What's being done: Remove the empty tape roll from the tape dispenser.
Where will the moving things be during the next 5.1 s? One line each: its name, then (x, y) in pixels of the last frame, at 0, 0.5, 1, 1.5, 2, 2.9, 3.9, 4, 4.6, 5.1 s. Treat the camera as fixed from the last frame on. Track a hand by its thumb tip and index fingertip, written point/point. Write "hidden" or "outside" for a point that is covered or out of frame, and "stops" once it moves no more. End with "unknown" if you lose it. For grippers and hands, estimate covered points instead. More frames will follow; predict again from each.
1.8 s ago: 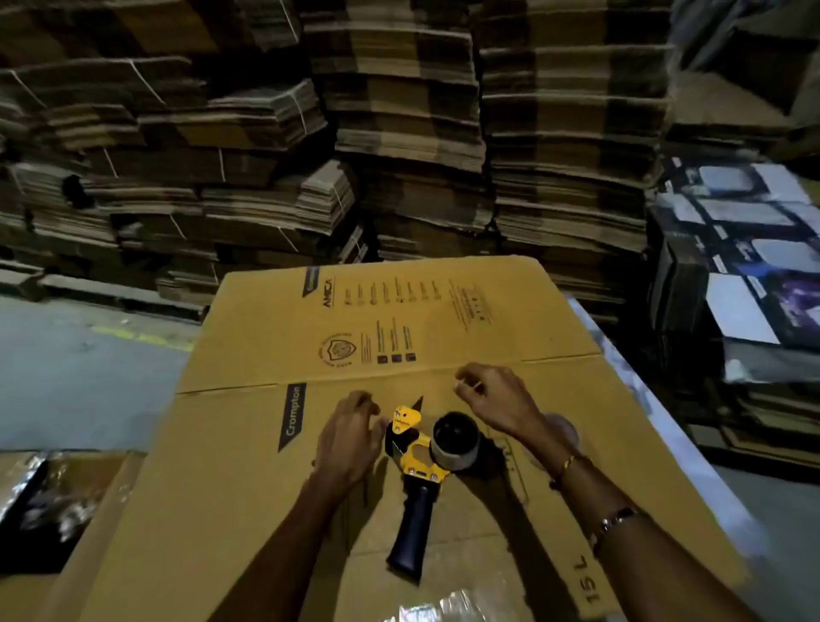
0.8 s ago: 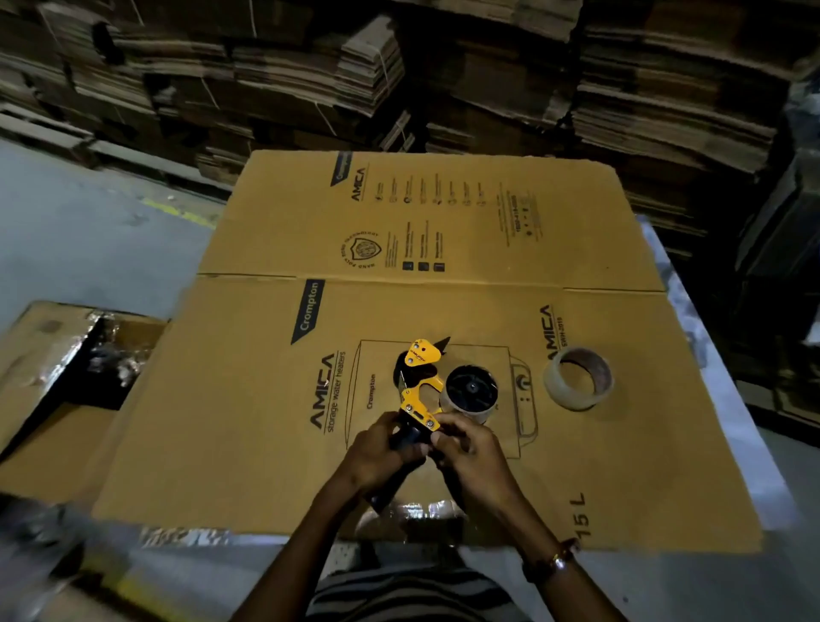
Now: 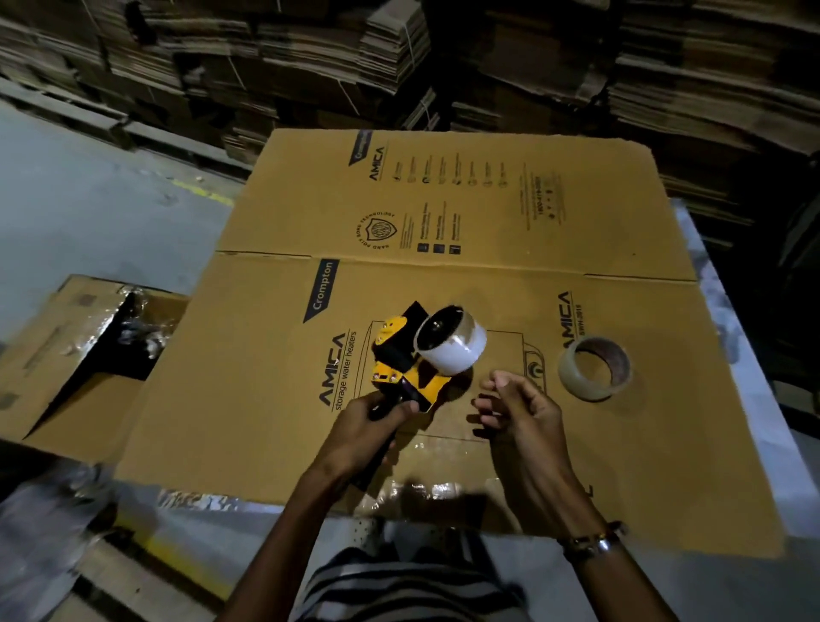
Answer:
yellow and black tape dispenser: (414, 372) (391, 388) (374, 387) (389, 372) (408, 359) (394, 404) (398, 486) (399, 475) (402, 453) (391, 462)
empty white tape roll: (450, 340) (439, 400) (410, 406) (423, 394) (435, 384) (415, 429) (444, 529) (445, 518) (446, 479) (442, 458)
left hand: (413, 402)/(409, 407) (377, 423)/(362, 374) (339, 438)/(331, 410) (341, 409)/(341, 390) (345, 395)/(356, 363) (346, 405)/(348, 381) (370, 492)/(389, 458) (370, 483)/(391, 446) (383, 453)/(388, 420) (402, 474)/(401, 443)
right hand: (501, 379)/(488, 377) (428, 403)/(463, 363) (407, 398)/(438, 363) (469, 369)/(469, 358) (488, 325)/(481, 313) (446, 399)/(451, 388) (450, 457)/(453, 430) (448, 448)/(453, 419) (474, 434)/(476, 421) (432, 473)/(463, 405)

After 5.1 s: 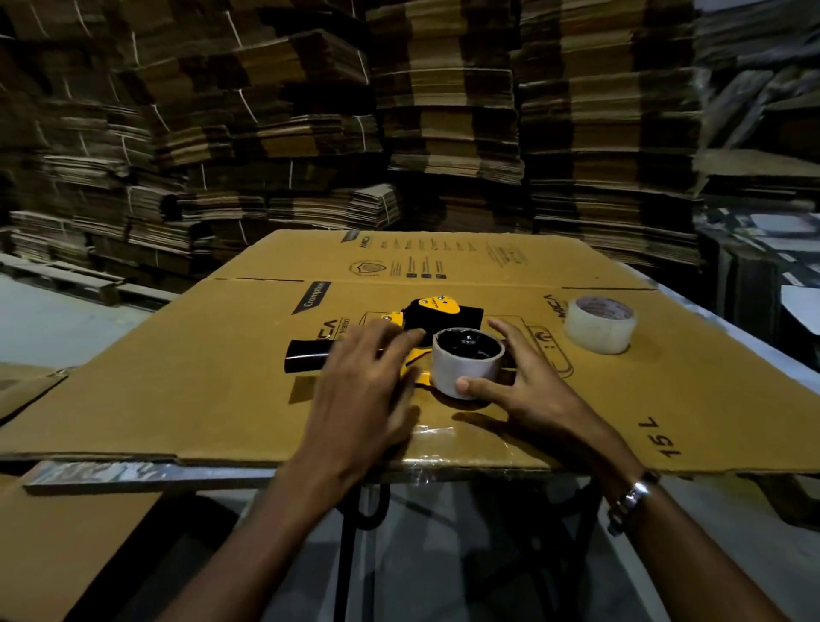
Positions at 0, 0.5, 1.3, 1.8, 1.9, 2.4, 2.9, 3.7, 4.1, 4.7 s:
yellow and black tape dispenser: (407, 349) (409, 346) (409, 338) (409, 340) (407, 339) (406, 337) (406, 337) (394, 339) stops
empty white tape roll: (466, 363) (460, 371) (452, 371) (454, 373) (456, 371) (455, 362) (462, 357) (450, 352) stops
left hand: (420, 381)/(418, 327) (470, 423)/(443, 334) (474, 422)/(439, 334) (474, 426)/(444, 342) (474, 424)/(446, 342) (459, 409)/(444, 335) (456, 393)/(444, 326) (473, 392)/(436, 329) (469, 404)/(437, 328) (479, 399)/(449, 337)
right hand: (456, 390)/(480, 315) (441, 404)/(463, 341) (424, 404)/(457, 324) (436, 405)/(448, 337) (440, 396)/(449, 336) (439, 380)/(454, 323) (446, 365)/(467, 322) (426, 369)/(454, 315) (431, 387)/(451, 317) (440, 376)/(454, 319)

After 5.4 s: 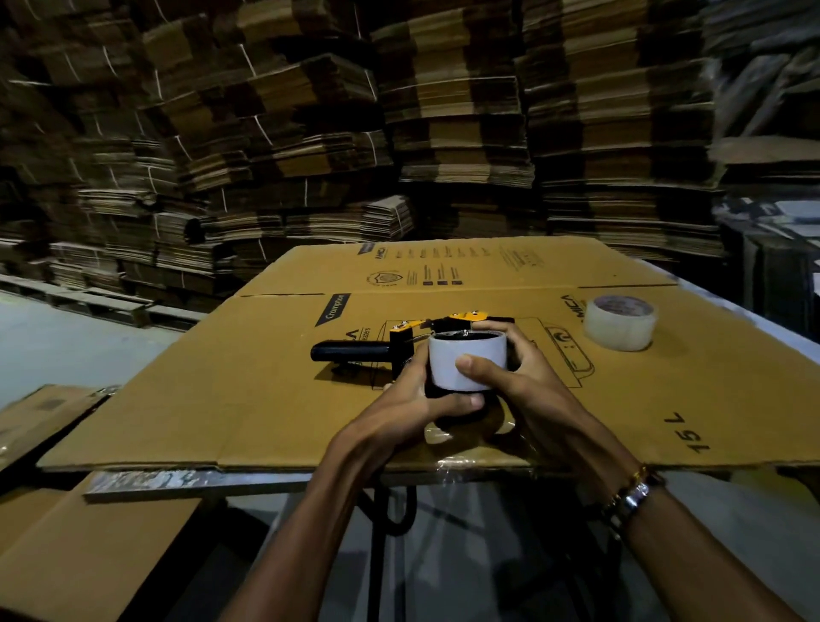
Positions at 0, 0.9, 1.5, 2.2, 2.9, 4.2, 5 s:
empty white tape roll: (468, 360) (472, 362) (474, 359) (481, 375) (486, 370) (482, 369) (477, 366)
left hand: (491, 401)/(463, 342) (475, 409)/(461, 343) (478, 416)/(465, 341) (502, 422)/(467, 346) (496, 418)/(468, 344) (503, 420)/(467, 343) (507, 426)/(476, 339)
right hand: (459, 365)/(468, 328) (457, 387)/(475, 327) (455, 386)/(481, 319) (452, 400)/(474, 337) (455, 388)/(477, 337) (461, 396)/(459, 333) (455, 404)/(461, 327)

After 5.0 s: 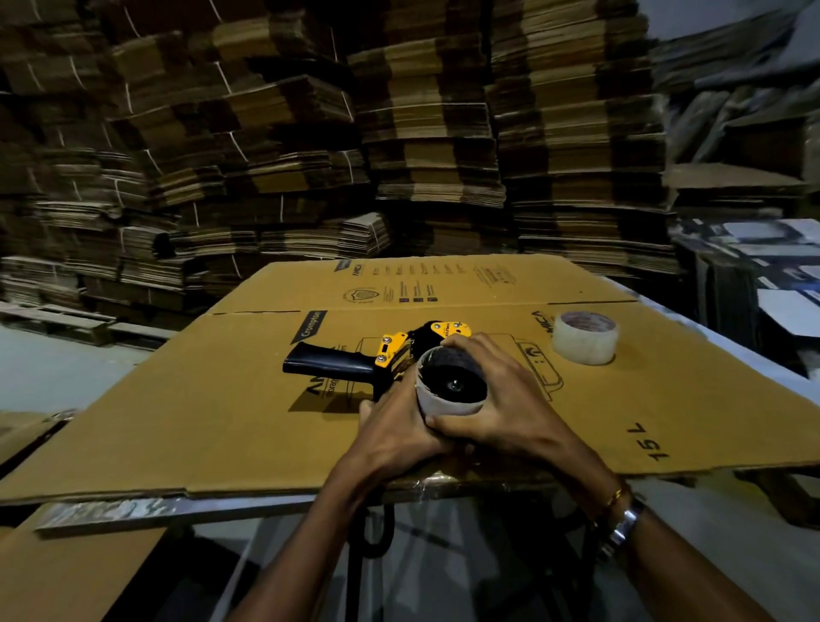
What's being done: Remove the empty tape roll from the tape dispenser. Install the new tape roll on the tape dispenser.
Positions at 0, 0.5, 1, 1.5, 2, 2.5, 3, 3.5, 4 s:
yellow and black tape dispenser: (400, 363) (399, 362) (407, 363) (414, 345) (417, 333) (423, 327) (405, 339) stops
empty white tape roll: (451, 383) (472, 354) (577, 373) (649, 388) stops
full clear tape roll: (586, 337) (586, 337) (586, 337) (586, 337) (588, 335) (545, 320) (468, 336) (455, 361) (473, 371)
left hand: (481, 441)/(451, 356) (477, 444)/(445, 370) (479, 428)/(436, 363) (481, 406)/(431, 343) (466, 385)/(417, 321) (485, 343)/(463, 307) (462, 360)/(457, 309) (442, 357)/(429, 320) (445, 354)/(450, 323)
right hand: (430, 420)/(436, 344) (452, 359)/(454, 332) (544, 379)/(579, 336) (634, 342)/(636, 338) (598, 348)/(589, 333) (550, 311)/(546, 323) (482, 340)/(462, 322) (466, 351)/(449, 347) (500, 334)/(468, 364)

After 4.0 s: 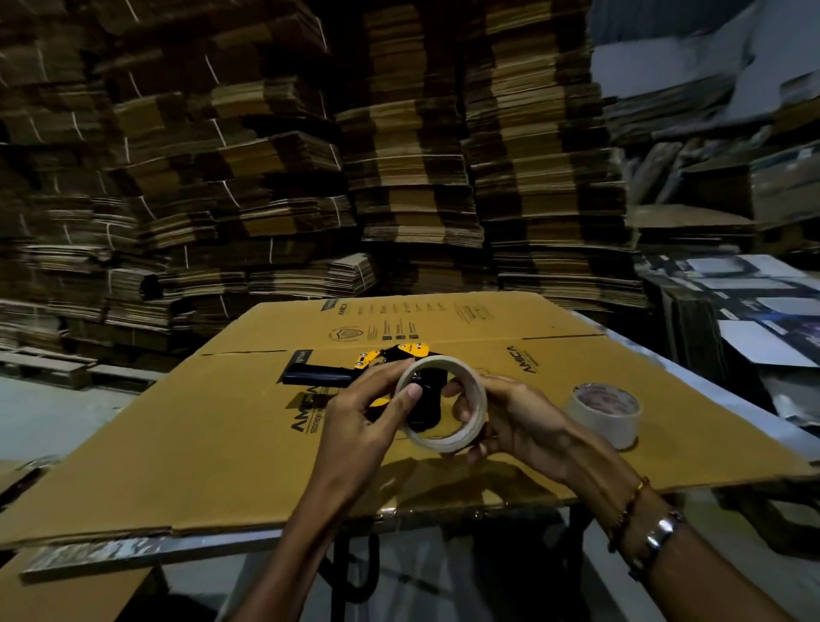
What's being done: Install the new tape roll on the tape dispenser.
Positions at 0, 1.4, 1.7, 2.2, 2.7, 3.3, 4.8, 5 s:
full clear tape roll: (441, 404) (455, 418) (443, 416) (429, 429) (430, 434) (428, 438) (416, 373) (417, 375)
left hand: (415, 389)/(420, 361) (448, 405)/(421, 404) (441, 408)/(449, 406) (450, 434)/(447, 397) (439, 439)/(442, 414) (427, 428)/(433, 430) (429, 411)/(399, 361) (428, 409)/(399, 359)
right hand: (466, 370)/(439, 398) (481, 370)/(438, 389) (482, 376)/(442, 389) (456, 401)/(449, 392) (463, 404)/(458, 407) (473, 389)/(466, 403) (409, 392)/(440, 333) (403, 409)/(440, 332)

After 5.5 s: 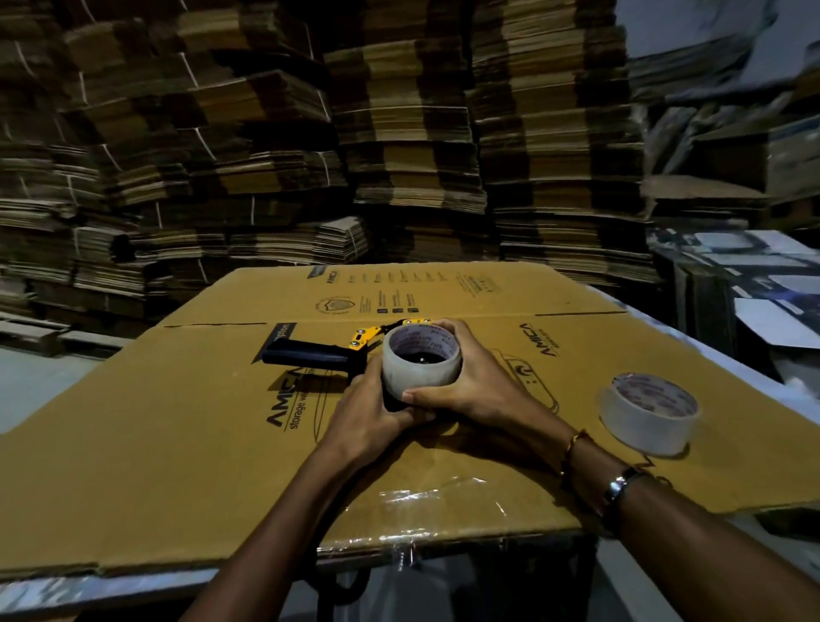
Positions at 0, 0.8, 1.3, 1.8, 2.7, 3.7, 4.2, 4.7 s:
full clear tape roll: (422, 362) (422, 365) (424, 364) (423, 367) (424, 376) stops
left hand: (432, 412)/(399, 346) (434, 408)/(405, 344) (440, 414)/(408, 351) (434, 420)/(406, 356) (371, 340)/(373, 324) (371, 341)/(372, 329) stops
right hand: (405, 402)/(425, 327) (409, 413)/(443, 308) (410, 402)/(427, 329) (410, 413)/(428, 332) (415, 422)/(427, 341) (410, 435)/(423, 338) stops

